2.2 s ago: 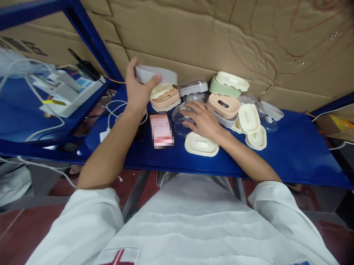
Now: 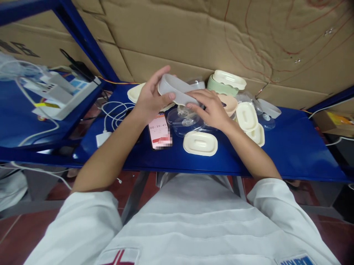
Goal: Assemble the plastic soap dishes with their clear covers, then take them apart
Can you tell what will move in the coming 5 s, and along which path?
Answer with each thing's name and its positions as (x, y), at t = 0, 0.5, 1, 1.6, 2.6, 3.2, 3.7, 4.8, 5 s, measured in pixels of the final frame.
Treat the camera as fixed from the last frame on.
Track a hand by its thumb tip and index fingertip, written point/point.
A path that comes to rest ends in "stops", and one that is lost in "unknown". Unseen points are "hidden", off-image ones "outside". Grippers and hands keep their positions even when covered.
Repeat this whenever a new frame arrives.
grey slotted soap dish: (178, 90) (195, 71) (306, 98) hidden (284, 112) (284, 111) (286, 111) (285, 115) (285, 115)
cream drip tray: (173, 96) (184, 94) (170, 89) (159, 85) (158, 87) stops
cream drip tray: (200, 144) (200, 144) (200, 144) (200, 144) (200, 144) (200, 144) (200, 144) (203, 152) (204, 152)
peach slotted soap dish: (227, 104) (227, 104) (227, 104) (227, 104) (227, 104) (227, 104) (227, 104) (225, 104) (226, 124)
right hand: (187, 102)/(181, 96) (207, 85)/(204, 77) (314, 100)/(311, 100) unknown

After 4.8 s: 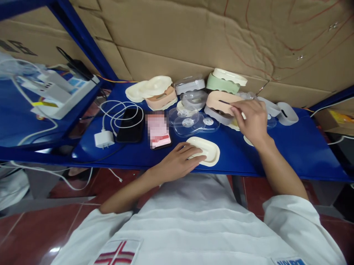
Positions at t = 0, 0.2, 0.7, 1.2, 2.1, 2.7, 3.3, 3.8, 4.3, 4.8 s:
cream drip tray: (203, 151) (203, 151) (206, 158) (204, 160) hidden hidden hidden hidden hidden hidden
peach slotted soap dish: (225, 102) (227, 123) (208, 147) (204, 148) (204, 150) (204, 150) (204, 151) (292, 137) (287, 139) (287, 139)
clear plastic cover: (185, 115) (185, 115) (185, 115) (185, 115) (186, 114) (206, 147) (205, 148) (295, 134) (290, 137) (290, 137)
cream drip tray: (230, 77) (230, 77) (230, 77) (233, 143) (235, 146) (235, 146) (235, 146) (235, 146) (235, 146) (207, 150)
left hand: (198, 161)/(205, 158) (197, 160)/(206, 151) (197, 159)/(200, 151) (200, 160)/(197, 155) (200, 161)/(197, 159) (199, 162)/(202, 144) (198, 163)/(200, 148) (198, 164)/(205, 156) (198, 164)/(203, 159) (198, 163)/(200, 158)
right hand: (233, 109)/(229, 108) (237, 136)/(231, 130) (224, 153)/(221, 142) (228, 151)/(225, 142) (186, 125)/(182, 108) (212, 163)/(213, 145) (209, 165)/(209, 148) (281, 140)/(304, 136) (253, 146)/(254, 138) (220, 124)/(220, 114)

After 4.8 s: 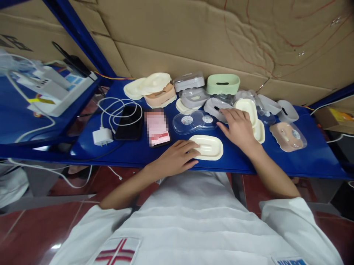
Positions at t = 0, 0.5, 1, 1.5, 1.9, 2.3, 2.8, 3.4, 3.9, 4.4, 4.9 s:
grey slotted soap dish: (218, 109) (216, 135) (205, 145) (203, 146) (204, 146) (205, 146) (203, 148) (202, 148) (219, 152) (282, 150) (284, 138)
clear plastic cover: (205, 121) (205, 121) (205, 121) (205, 121) (214, 126) (232, 140) (204, 144) (203, 145) (223, 150) (284, 148) (285, 145)
left hand: (197, 161)/(199, 156) (195, 157)/(204, 145) (197, 157)/(199, 151) (197, 157)/(199, 153) (197, 157)/(199, 153) (196, 156)/(201, 150) (196, 159)/(201, 140) (196, 159)/(198, 142) (198, 161)/(203, 142) (197, 160)/(202, 149) (198, 161)/(201, 153)
right hand: (220, 122)/(220, 111) (222, 152)/(221, 143) (212, 160)/(207, 152) (212, 158)/(207, 150) (222, 139)/(217, 128) (232, 149)/(234, 139) (213, 159)/(203, 149) (209, 162)/(201, 153) (225, 167)/(231, 153) (272, 157)/(290, 147) (278, 127)/(288, 117)

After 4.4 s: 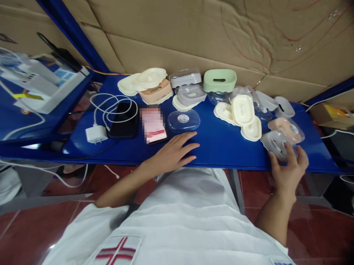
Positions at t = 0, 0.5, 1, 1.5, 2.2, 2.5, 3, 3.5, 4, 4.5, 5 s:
grey slotted soap dish: (278, 146) (279, 134) stops
clear plastic cover: (280, 144) (281, 141) (281, 137) (282, 131) stops
grey slotted soap dish: (267, 101) (267, 101) (278, 89) (203, 138) (202, 136) (201, 133) (204, 141) (203, 145) (203, 151) (200, 142) (200, 141)
cream drip tray: (243, 110) (243, 110) (243, 110) (243, 110) (220, 140) (215, 144) (206, 154) hidden hidden hidden hidden
clear plastic cover: (184, 120) (184, 120) (184, 120) (184, 120) (184, 120) (184, 120) (184, 120) (184, 120) (191, 124) (217, 125) (201, 138)
left hand: (194, 156)/(199, 146) (195, 157)/(198, 150) (195, 157)/(200, 148) (195, 156)/(199, 148) (192, 150)/(195, 144) (190, 147)/(194, 142) (193, 153)/(198, 149) (195, 157)/(196, 154) (195, 161)/(195, 159) (194, 153)/(195, 149) (194, 153)/(197, 139)
right hand: (268, 153)/(286, 144) (275, 124)/(284, 113) (270, 103)/(281, 101) (216, 140)/(214, 132) (221, 152)/(218, 151) (218, 154)/(215, 149) (216, 162)/(220, 152) (211, 163)/(208, 153) (201, 133)/(195, 122) (221, 137)/(219, 125) (209, 154)/(204, 140)

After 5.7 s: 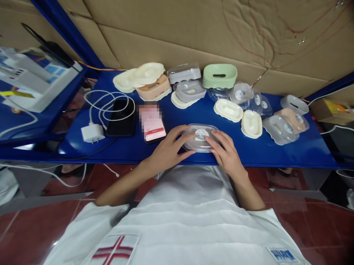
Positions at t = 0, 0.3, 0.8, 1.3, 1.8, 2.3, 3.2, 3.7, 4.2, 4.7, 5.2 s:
grey slotted soap dish: (200, 140) (199, 141) (200, 143) (333, 139) (316, 144) (318, 146) stops
clear plastic cover: (200, 136) (199, 137) (200, 139) (341, 137) (319, 142) (321, 144) stops
cream drip tray: (252, 124) (252, 124) (252, 124) (252, 124) (252, 124) (252, 124) (212, 134) (212, 135) (202, 137) (201, 138) hidden
green slotted soap dish: (220, 75) (220, 75) (220, 75) (220, 75) (220, 75) (220, 75) (220, 75) (220, 75) (219, 75) (223, 68) (203, 136)
clear plastic cover: (256, 101) (256, 101) (256, 101) (256, 101) (256, 101) (256, 101) (229, 125) (251, 125) stops
left hand: (194, 151)/(197, 136) (194, 151)/(196, 137) (194, 152)/(197, 139) (194, 156)/(202, 147) (195, 157)/(198, 150) (195, 157)/(198, 151) (194, 155)/(204, 142) (194, 155)/(203, 141) (194, 152)/(200, 145) (194, 153)/(199, 146) (192, 149)/(200, 139)
right hand: (211, 150)/(206, 137) (210, 151)/(206, 138) (206, 155)/(207, 136) (295, 145)/(346, 141) (290, 143)/(323, 145) (272, 135)/(277, 129) (227, 142)/(224, 131) (226, 144)/(224, 132) (222, 94)/(222, 80) (227, 76)/(229, 75) (207, 151)/(203, 146)

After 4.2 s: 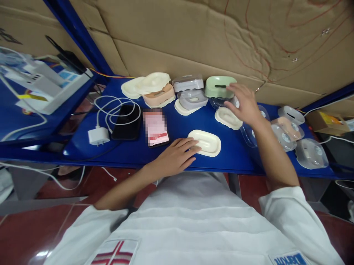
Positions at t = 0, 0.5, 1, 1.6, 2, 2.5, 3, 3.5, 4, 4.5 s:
green slotted soap dish: (221, 86) (225, 80) (205, 143) (204, 145) (205, 145) (205, 147) (205, 147) (250, 128) (293, 127) (297, 130)
clear plastic cover: (249, 135) (249, 135) (249, 135) (249, 135) (251, 135) (209, 144) (207, 145) (256, 125) (297, 125) (301, 128)
left hand: (195, 158)/(201, 151) (195, 158)/(200, 152) (194, 155)/(201, 145) (195, 155)/(197, 152) (194, 155)/(197, 152) (194, 156)/(200, 140) (195, 156)/(198, 144) (195, 158)/(200, 149) (196, 159)/(199, 155) (196, 160)/(199, 154)
right hand: (223, 103)/(223, 91) (228, 88)/(230, 86) (208, 157)/(204, 152) (210, 160)/(205, 151) (242, 142)/(252, 133) (213, 160)/(214, 145) (208, 161)/(208, 147) (249, 144)/(264, 127) (286, 132)/(308, 124) (227, 135)/(227, 126)

